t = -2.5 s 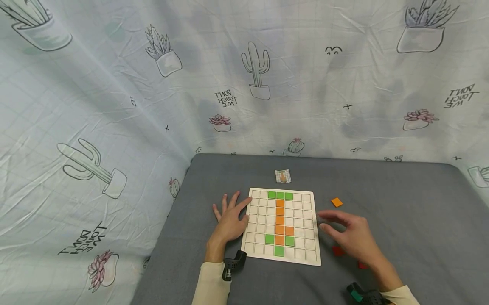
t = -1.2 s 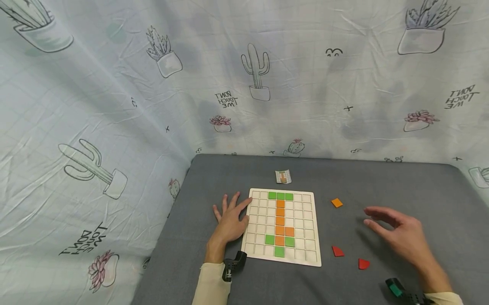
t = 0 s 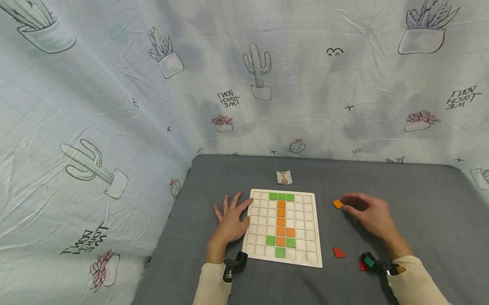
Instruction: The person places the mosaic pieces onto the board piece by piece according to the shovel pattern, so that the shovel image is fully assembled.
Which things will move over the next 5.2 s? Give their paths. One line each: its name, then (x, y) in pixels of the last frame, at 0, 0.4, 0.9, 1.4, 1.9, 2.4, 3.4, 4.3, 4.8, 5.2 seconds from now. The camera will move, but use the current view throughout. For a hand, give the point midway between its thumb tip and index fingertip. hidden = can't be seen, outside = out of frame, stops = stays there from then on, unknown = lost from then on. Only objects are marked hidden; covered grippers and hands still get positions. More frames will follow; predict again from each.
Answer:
orange square mosaic tile: (338, 204) (337, 203) (335, 202) (335, 203) (337, 202) (335, 215) (299, 226) (277, 230) (271, 231) (271, 231)
right hand: (343, 204) (340, 202) (336, 203) (336, 203) (340, 203) (337, 217) (301, 228) (276, 232) (268, 233) (268, 233)

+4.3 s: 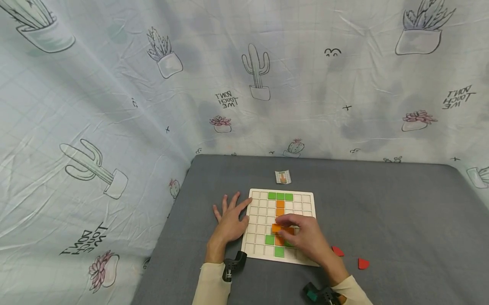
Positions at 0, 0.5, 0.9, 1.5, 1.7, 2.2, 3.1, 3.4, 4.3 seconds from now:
right hand: (275, 230) (267, 230) (267, 230) (267, 231) (265, 232) (269, 231) (318, 245) (341, 253) (366, 267)

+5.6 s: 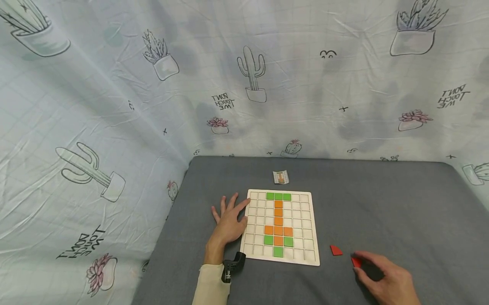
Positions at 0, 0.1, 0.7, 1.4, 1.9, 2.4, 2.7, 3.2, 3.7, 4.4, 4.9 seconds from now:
red quarter-circle mosaic tile: (356, 263) (357, 263) (354, 262) (317, 246) (298, 249) (290, 252) stops
right hand: (356, 265) (356, 265) (353, 263) (316, 250) (297, 252) (288, 255) (286, 256) (285, 256) (287, 256) (285, 254) (292, 252)

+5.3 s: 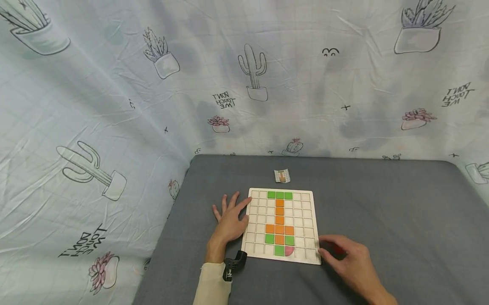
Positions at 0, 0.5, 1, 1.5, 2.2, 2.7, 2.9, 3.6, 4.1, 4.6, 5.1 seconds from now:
red quarter-circle mosaic tile: (337, 250) (337, 250) (336, 248) (331, 243) (329, 243) (328, 241) (329, 241) (331, 241) stops
right hand: (318, 248) (341, 253) (340, 249) (336, 242) (327, 244) (326, 242) (326, 243) (334, 243) (332, 242) (330, 242) (329, 239)

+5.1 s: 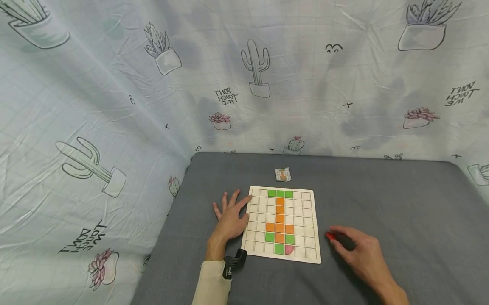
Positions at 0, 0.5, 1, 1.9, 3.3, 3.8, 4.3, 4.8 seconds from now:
red quarter-circle mosaic tile: (332, 236) (297, 239) (273, 244) (270, 247) stops
right hand: (330, 238) (296, 241) (270, 248) (264, 252) (264, 251) (270, 246) (290, 234) unknown

